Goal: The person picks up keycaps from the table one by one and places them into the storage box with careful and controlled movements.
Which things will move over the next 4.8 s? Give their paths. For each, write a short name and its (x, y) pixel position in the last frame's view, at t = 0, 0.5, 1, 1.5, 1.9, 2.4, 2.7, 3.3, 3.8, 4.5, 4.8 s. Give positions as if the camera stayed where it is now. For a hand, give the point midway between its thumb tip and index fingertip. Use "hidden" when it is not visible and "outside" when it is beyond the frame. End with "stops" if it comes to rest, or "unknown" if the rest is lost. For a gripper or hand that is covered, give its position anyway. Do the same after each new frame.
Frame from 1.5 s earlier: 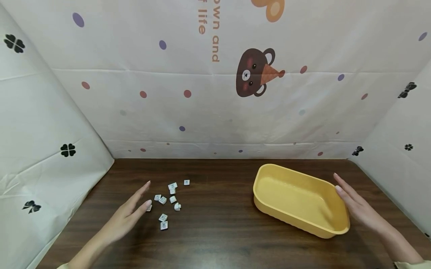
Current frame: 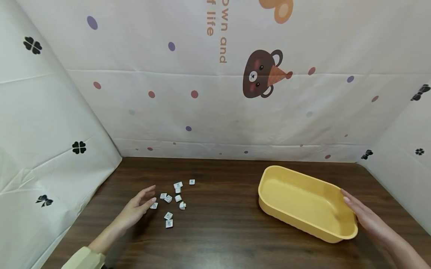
yellow plastic storage box: (307, 205) (307, 205) (307, 204) (305, 205) (300, 206) (294, 208) (291, 209) (283, 210) (275, 211) (269, 212) (268, 212)
small white keycap: (154, 205) (154, 205) (157, 206) (158, 209) (158, 209) (155, 207) (155, 205) (159, 201) (170, 200) (188, 198) (198, 197)
left hand: (154, 194) (158, 200) (160, 206) (160, 211) (160, 212) (158, 209) (158, 206) (162, 201) (173, 200) (191, 200) (201, 198)
right hand: (347, 196) (345, 200) (346, 201) (344, 201) (340, 203) (334, 204) (330, 204) (322, 205) (315, 205) (309, 206) (307, 206)

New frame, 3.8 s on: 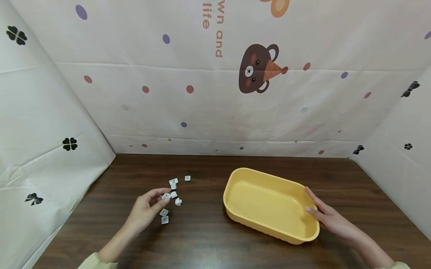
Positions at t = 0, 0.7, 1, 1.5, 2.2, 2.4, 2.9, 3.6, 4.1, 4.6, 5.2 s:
small white keycap: (166, 197) (184, 195) (194, 193) (204, 192) (221, 191) (225, 191) (237, 190) (248, 192) (250, 200) (248, 209) hidden
left hand: (169, 197) (187, 197) (197, 194) (208, 193) (225, 192) (230, 192) (242, 191) (253, 195) (256, 204) (250, 213) (255, 206)

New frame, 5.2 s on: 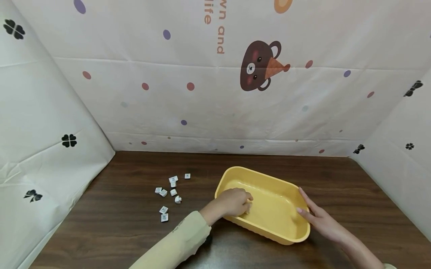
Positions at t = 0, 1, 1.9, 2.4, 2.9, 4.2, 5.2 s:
left hand: (255, 205) (256, 205) (232, 204) (223, 205) (211, 202) (190, 193) (185, 201)

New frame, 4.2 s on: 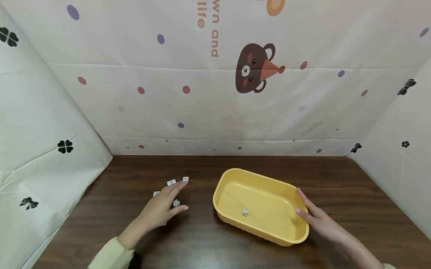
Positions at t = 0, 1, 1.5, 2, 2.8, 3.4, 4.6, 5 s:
small white keycap: (176, 203) (176, 203) (176, 207) (176, 205) (181, 201) (187, 200) (202, 199) (208, 198)
left hand: (188, 196) (183, 204) (181, 208) (180, 207) (185, 203) (190, 202) (206, 201) (212, 200)

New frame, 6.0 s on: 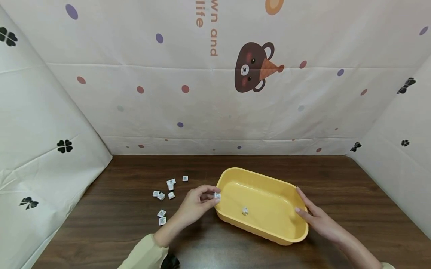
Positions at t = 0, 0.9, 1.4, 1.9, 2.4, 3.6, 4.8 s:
small white keycap: (218, 196) (227, 195) (235, 196) (242, 197) (247, 197) (260, 204) (261, 211)
left hand: (221, 198) (232, 198) (240, 199) (247, 201) (252, 200) (267, 208) (267, 215)

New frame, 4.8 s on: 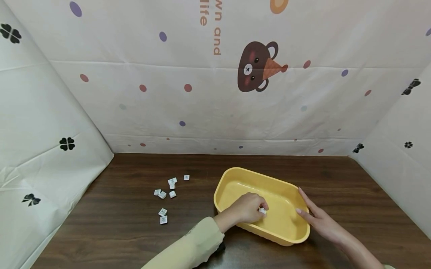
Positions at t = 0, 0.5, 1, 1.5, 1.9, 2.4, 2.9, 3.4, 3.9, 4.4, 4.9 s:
small white keycap: (263, 211) (261, 212) (259, 216) (256, 221) stops
left hand: (269, 216) (267, 215) (267, 211) (269, 205) (269, 205) (266, 207) (260, 209) (252, 212) unknown

